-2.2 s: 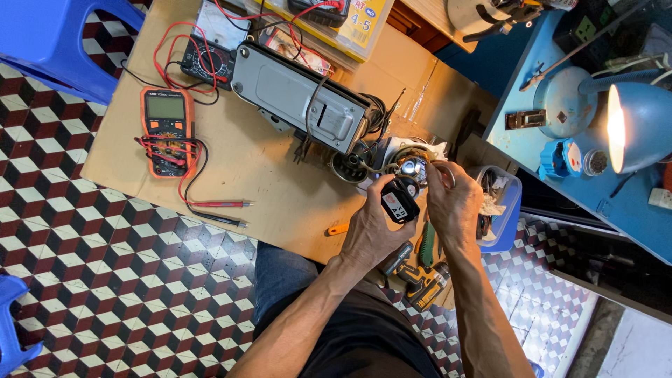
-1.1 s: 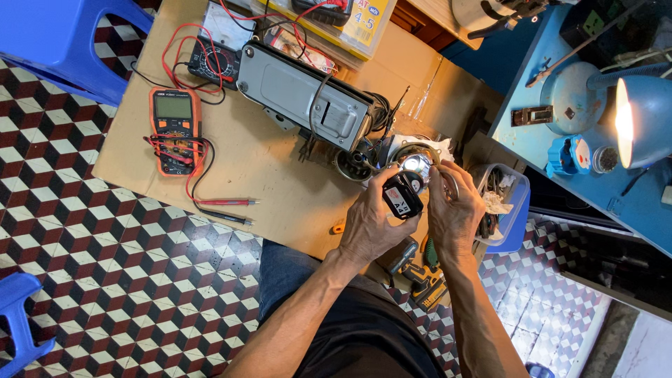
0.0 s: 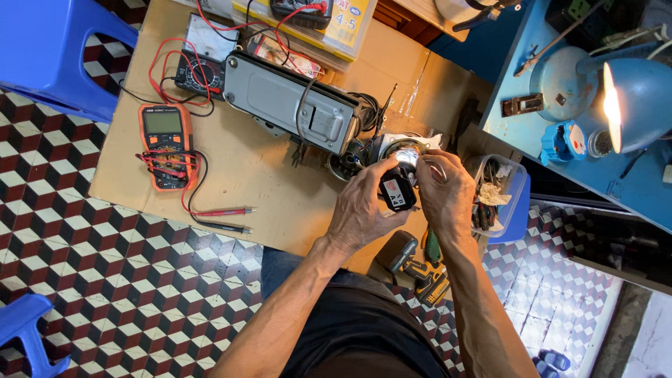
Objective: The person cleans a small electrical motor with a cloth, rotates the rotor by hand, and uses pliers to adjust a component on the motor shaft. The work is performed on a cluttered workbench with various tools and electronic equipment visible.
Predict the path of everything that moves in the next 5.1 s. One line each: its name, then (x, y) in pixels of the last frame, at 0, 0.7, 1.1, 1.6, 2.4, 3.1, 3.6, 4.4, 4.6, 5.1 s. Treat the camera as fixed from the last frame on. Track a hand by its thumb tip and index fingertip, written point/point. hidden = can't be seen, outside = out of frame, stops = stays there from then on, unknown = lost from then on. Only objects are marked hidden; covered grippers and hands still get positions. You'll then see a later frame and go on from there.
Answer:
black battery flashlight with white label: (398, 190) (403, 201) (405, 203) (404, 201) (401, 201) (398, 201) (398, 203) (396, 201) (396, 200) (389, 199)
thin bent metal wire: (437, 172) (438, 174) (441, 175) (439, 173) (436, 173) (433, 179) (433, 182) (435, 184) (436, 182) (417, 178)
left hand: (409, 210)/(393, 160) (418, 220)/(394, 173) (425, 224)/(396, 177) (424, 223)/(394, 175) (421, 224)/(391, 175) (415, 223)/(389, 174) (416, 224)/(391, 174) (415, 223)/(390, 173) (415, 222)/(389, 172) (408, 219)/(381, 172)
right hand: (417, 162)/(418, 156) (419, 162)/(421, 157) (420, 163)/(421, 159) (421, 161)/(423, 157) (423, 161)/(423, 160) (418, 166)/(421, 163) (416, 167)/(421, 162) (419, 169)/(423, 165) (418, 167)/(422, 162) (403, 169)/(407, 160)

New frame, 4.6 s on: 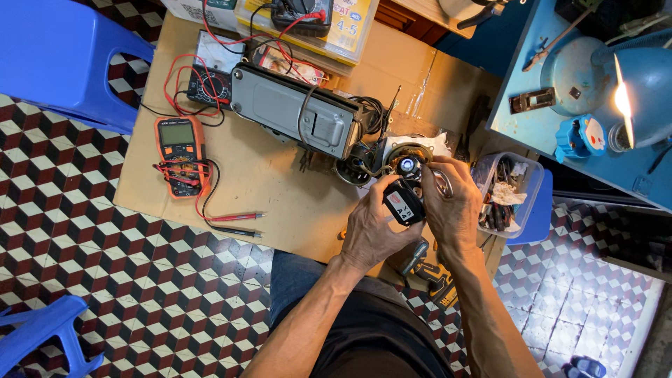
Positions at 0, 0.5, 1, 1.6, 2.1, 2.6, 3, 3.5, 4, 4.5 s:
black battery flashlight with white label: (403, 203) (396, 201) (399, 200) (405, 196) (406, 198) (386, 203) (379, 148) (361, 157) (361, 167) (363, 166)
thin bent metal wire: (443, 184) (424, 179) (428, 164) (418, 150) (464, 166) (465, 200) (437, 218) (404, 198) (395, 197) (395, 193)
left hand: (423, 224)/(395, 174) (416, 222)/(387, 174) (418, 220)/(388, 173) (424, 215)/(393, 170) (425, 216)/(392, 172) (406, 225)/(378, 171) (389, 172)/(388, 116) (358, 184)/(377, 127) (354, 190)/(378, 141) (354, 191)/(378, 143)
right hand: (425, 169)/(429, 163) (409, 171)/(413, 162) (411, 160)/(413, 152) (409, 151)/(408, 144) (437, 159)/(439, 152) (445, 187)/(442, 181) (427, 198)/(431, 193) (398, 184)/(400, 181) (390, 185)/(391, 181) (389, 184)/(388, 181)

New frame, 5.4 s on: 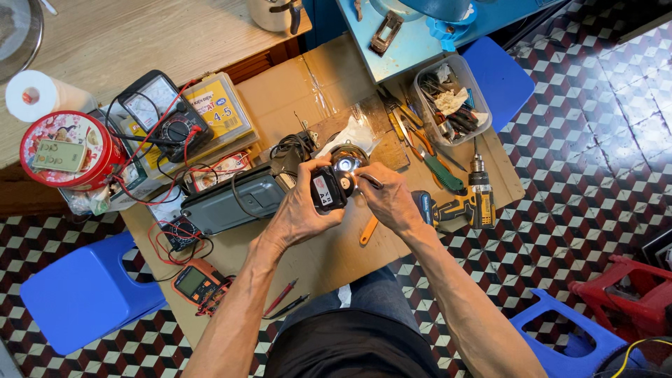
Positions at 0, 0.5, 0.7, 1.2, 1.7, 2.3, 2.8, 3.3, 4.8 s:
black battery flashlight with white label: (329, 188) (329, 185) (329, 185) (330, 184) (334, 182) (340, 185) (344, 186) (347, 191) (341, 197)
thin bent metal wire: (371, 181) (368, 180) (366, 182) (384, 186) (371, 170) (374, 161) (373, 161) (369, 156) (370, 169)
left hand: (341, 212)/(325, 162) (336, 211)/(326, 163) (338, 210)/(326, 161) (339, 209)/(327, 159) (348, 206)/(334, 156) (351, 210)/(339, 158) (354, 214)/(345, 164) (364, 217)/(349, 159) (360, 214)/(333, 173)
right hand: (359, 183)/(356, 175) (355, 182)/(354, 174) (355, 183)/(353, 174) (370, 181)/(371, 175) (357, 163)/(357, 157) (361, 157)/(365, 153) (359, 155)/(365, 153) (356, 148)/(361, 147) (357, 163)/(362, 165)

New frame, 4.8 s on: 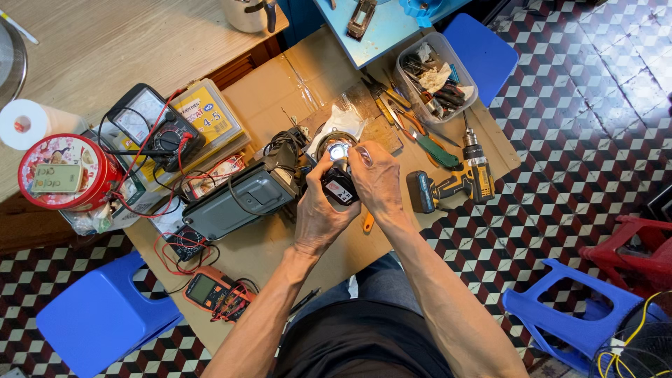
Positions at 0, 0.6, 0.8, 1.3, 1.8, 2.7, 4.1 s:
black battery flashlight with white label: (339, 186) (332, 180) (330, 179) (332, 180) (333, 178) (333, 179) (320, 182)
left hand: (361, 200)/(329, 163) (356, 192)/(319, 159) (355, 192)/(316, 159) (357, 192)/(318, 159) (359, 191)/(320, 157) (357, 192)/(321, 158) (344, 193)/(309, 160)

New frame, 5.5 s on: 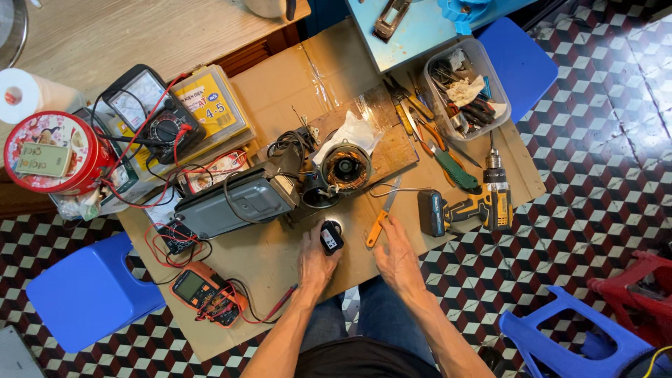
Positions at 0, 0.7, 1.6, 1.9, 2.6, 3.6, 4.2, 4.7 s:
black battery flashlight with white label: (331, 237) (343, 236) (371, 209) (373, 199) (383, 201) (419, 169) (425, 170) (425, 170)
small round electric motor: (345, 167) (345, 167) (345, 167) (345, 167) (345, 167) (348, 167) (312, 161) (323, 166)
left hand: (344, 239)/(323, 207) (358, 247)/(334, 212) (346, 200)/(362, 200) (341, 196)/(359, 190) (310, 212)/(290, 185) (372, 181)/(330, 135) (301, 166)/(310, 154) (293, 173)/(306, 162)
right hand: (379, 244)/(383, 218) (362, 226)/(348, 226) (361, 210)/(381, 176) (357, 206)/(386, 173) (365, 207)/(398, 177) (413, 174)/(427, 151) (376, 172)/(376, 145) (386, 115)/(393, 71)

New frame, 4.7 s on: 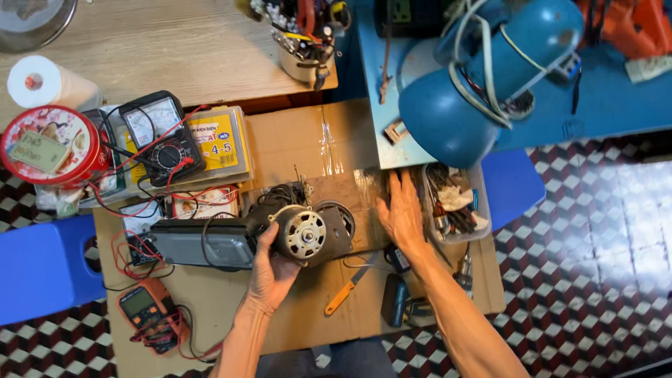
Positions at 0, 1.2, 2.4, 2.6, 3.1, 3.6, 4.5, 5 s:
small round electric motor: (301, 233) (342, 242) (291, 270) (299, 255) (304, 241) (310, 230) (323, 235) (320, 232)
crumpled white tissue: hidden hidden (404, 228) (438, 237) (408, 209) (409, 208) (414, 215) (414, 215)
left hand: (273, 226)/(290, 215) (312, 233)/(349, 225) (266, 260)/(302, 251) (274, 243)/(304, 236) (276, 225)/(306, 220) (282, 215)/(315, 213) (297, 219)/(320, 218) (291, 222)/(310, 217)
right hand: (377, 194)/(394, 158) (404, 166)/(420, 145) (410, 237)/(415, 230) (445, 244)/(451, 239) (409, 207)/(412, 203) (396, 222)/(401, 208) (309, 265)/(339, 208) (308, 261)/(333, 203)

